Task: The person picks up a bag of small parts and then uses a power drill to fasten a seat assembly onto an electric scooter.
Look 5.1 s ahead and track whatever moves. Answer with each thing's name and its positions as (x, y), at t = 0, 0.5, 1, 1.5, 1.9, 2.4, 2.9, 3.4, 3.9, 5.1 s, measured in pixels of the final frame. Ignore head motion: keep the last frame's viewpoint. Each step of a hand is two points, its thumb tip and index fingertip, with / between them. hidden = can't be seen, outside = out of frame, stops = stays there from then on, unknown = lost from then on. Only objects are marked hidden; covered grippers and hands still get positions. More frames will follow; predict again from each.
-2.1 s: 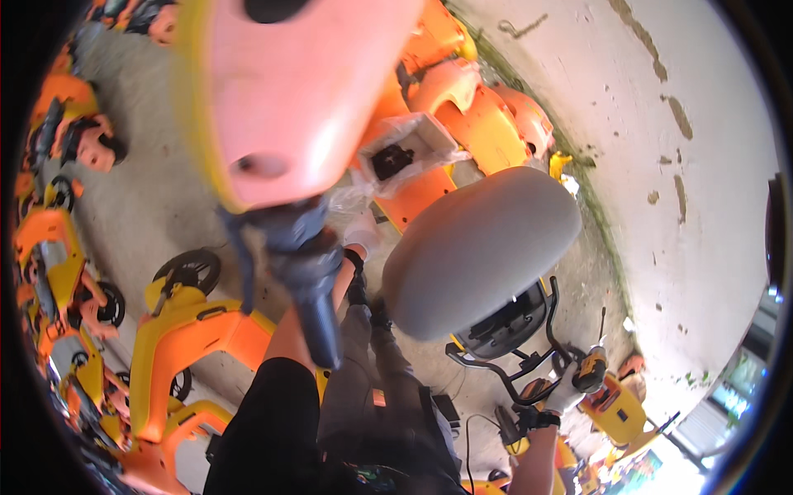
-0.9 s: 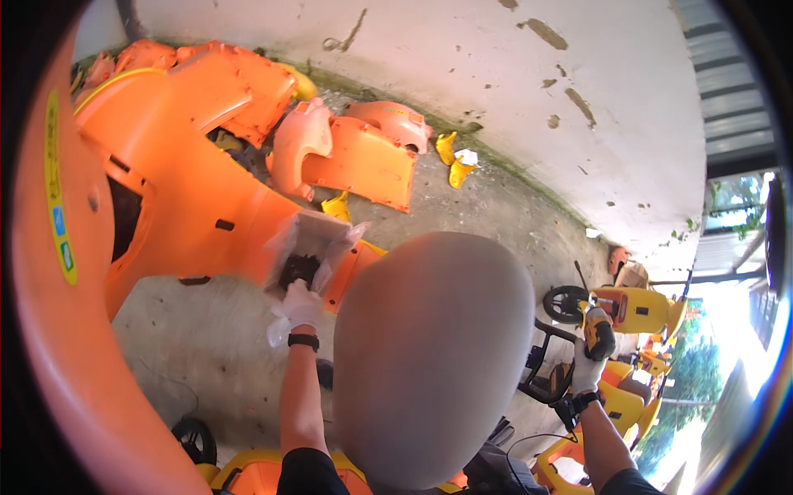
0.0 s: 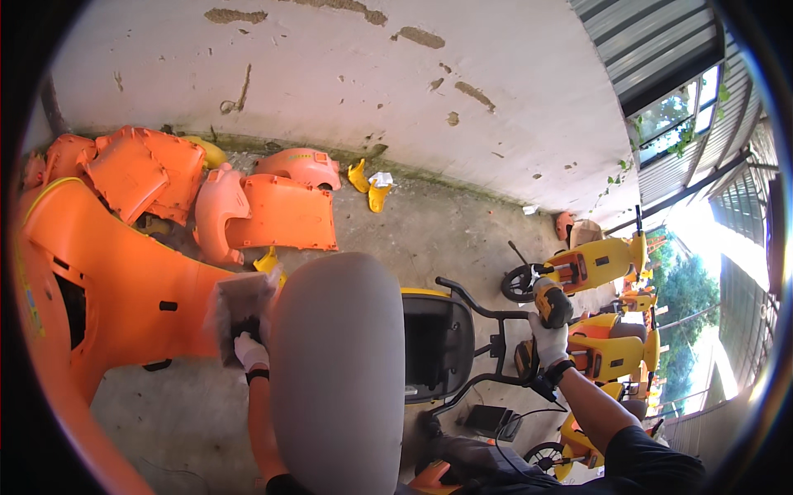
yellow and black power drill: (551, 303) (547, 304) (530, 297) (527, 295) (619, 318) hidden hidden hidden hidden (622, 343)
small dark bolt: hidden hidden hidden hidden (479, 384) (472, 391) (472, 396) (466, 419) (457, 427) (457, 431)
left hand: (251, 341)/(248, 335) (250, 351)/(247, 349) (345, 446)/(346, 443) (444, 416)/(443, 411) (473, 394)/(476, 381) (465, 399)/(471, 389) (464, 402)/(472, 395) (458, 420)/(465, 422) (447, 430)/(453, 426) (444, 437)/(459, 430)
right hand: (529, 317)/(538, 311) (529, 315)/(538, 310) (516, 311)/(526, 300) (522, 314)/(523, 300) (608, 342)/(607, 334) unknown

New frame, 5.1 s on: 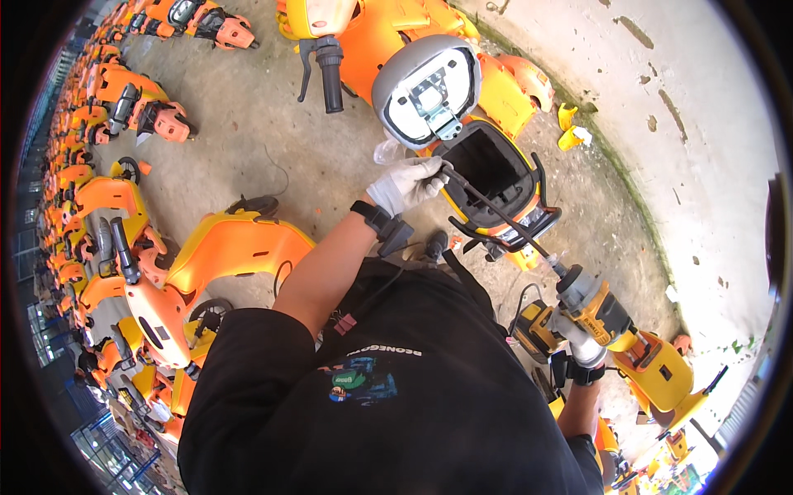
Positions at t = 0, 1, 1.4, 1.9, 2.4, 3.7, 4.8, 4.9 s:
yellow and black power drill: (596, 309) (559, 312) (532, 284) (500, 219) (475, 206) (489, 178) (471, 154) (468, 150)
left hand: (435, 158)/(445, 167) (444, 160)/(446, 168) (448, 159)/(449, 164) (450, 154)/(457, 154) (450, 165)/(453, 164) (442, 158)/(448, 155) stops
right hand: (559, 322)/(565, 304) (541, 324)/(547, 308) (518, 298)/(517, 282) (483, 237)/(486, 218) (460, 216)/(480, 199) (480, 195)/(488, 176) (464, 170)/(478, 157) (464, 164)/(478, 151)

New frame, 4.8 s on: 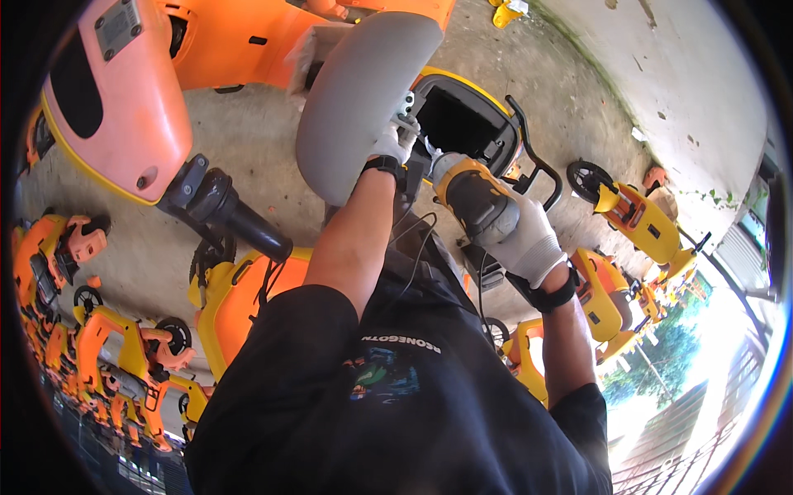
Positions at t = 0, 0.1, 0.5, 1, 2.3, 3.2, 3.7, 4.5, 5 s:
yellow and black power drill: (473, 196) (470, 195) (454, 196) (474, 187) (464, 123) (457, 130) (458, 134) (460, 130) (470, 126)
gray scooter seat: (365, 104) (365, 104) (365, 104) (365, 104) (371, 84) (378, 75) stops
left hand: (395, 113)/(399, 112) (396, 114)/(402, 112) (398, 112)/(403, 113) (401, 119)/(408, 119) (351, 125)/(307, 85) (381, 133)/(320, 89) (387, 132)/(319, 83) (384, 136)/(330, 90) (381, 136)/(324, 88)
right hand: (475, 229)/(483, 195) (475, 223)/(482, 189) (477, 211)/(483, 188) (489, 205)/(494, 180) (488, 163)/(487, 142) (482, 172)/(483, 149) stops

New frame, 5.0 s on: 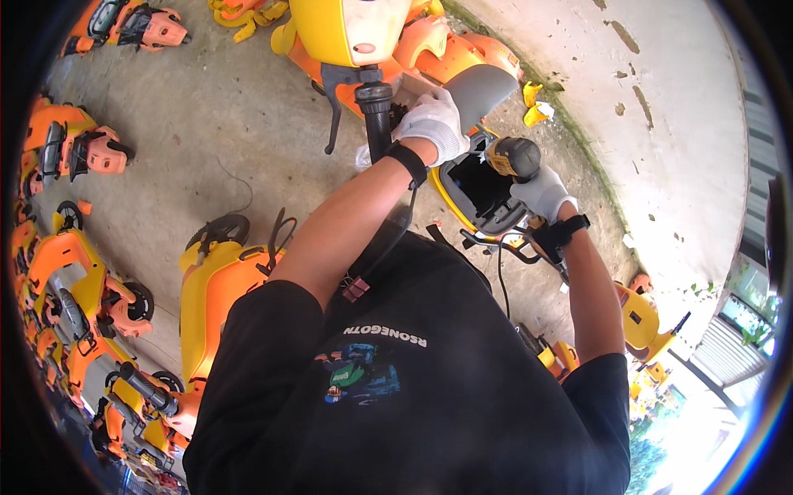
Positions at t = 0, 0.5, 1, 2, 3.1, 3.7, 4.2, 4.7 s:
yellow and black power drill: (513, 157) (501, 189) (469, 202) (484, 201) (481, 207) (473, 196) stops
gray scooter seat: (466, 106) (467, 112) (461, 114) (446, 114) stops
left hand: (458, 143)/(431, 99) (461, 150)/(438, 107) (447, 157)/(424, 112) (434, 153)/(415, 98) stops
right hand: (516, 188)/(520, 180) (495, 213)/(497, 203) (473, 220)/(486, 216) (488, 214)/(501, 207) (493, 226)/(501, 215) (489, 217)/(497, 208) (487, 214)/(497, 204) (495, 213)/(500, 204)

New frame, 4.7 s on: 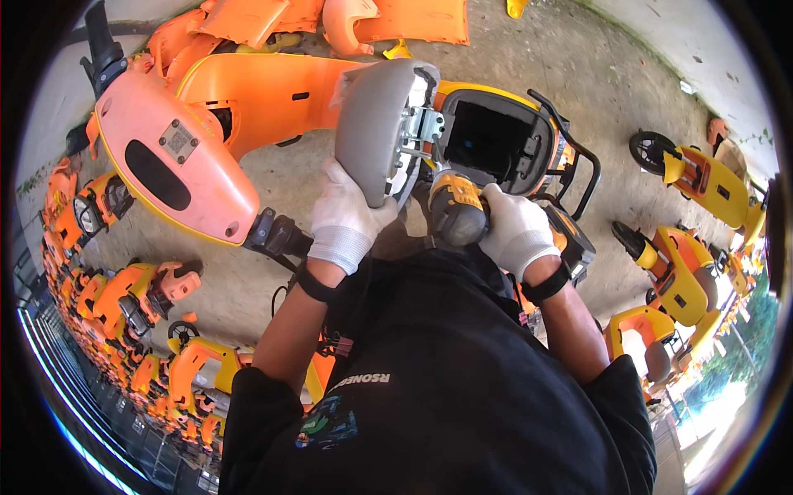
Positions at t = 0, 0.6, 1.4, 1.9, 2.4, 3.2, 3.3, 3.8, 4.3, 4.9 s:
yellow and black power drill: (456, 208) (456, 211) (518, 147) (504, 143) (494, 133) (565, 159) (606, 159) (614, 157) (591, 146) (589, 151)
gray scooter seat: (384, 134) (384, 132) (385, 122) (386, 121) (388, 122) (387, 124) (388, 124) (393, 133) (403, 139) (447, 159)
left hand: (388, 198)/(336, 164) (390, 197)/(337, 166) (399, 191)/(345, 157) (403, 193)/(344, 155) (403, 185)/(347, 153) (405, 181)/(347, 148) (405, 180)/(346, 146) (402, 179)/(344, 152) (395, 182)/(349, 158) (442, 208)/(438, 123)
right hand: (487, 222)/(492, 203) (489, 219)/(494, 202) (521, 180)/(525, 161) (517, 174)/(515, 154) (515, 154)/(514, 138) (560, 191)/(564, 166) (587, 187)/(598, 162) (595, 172)/(610, 160) (575, 161)/(587, 147) (573, 164)/(585, 151)

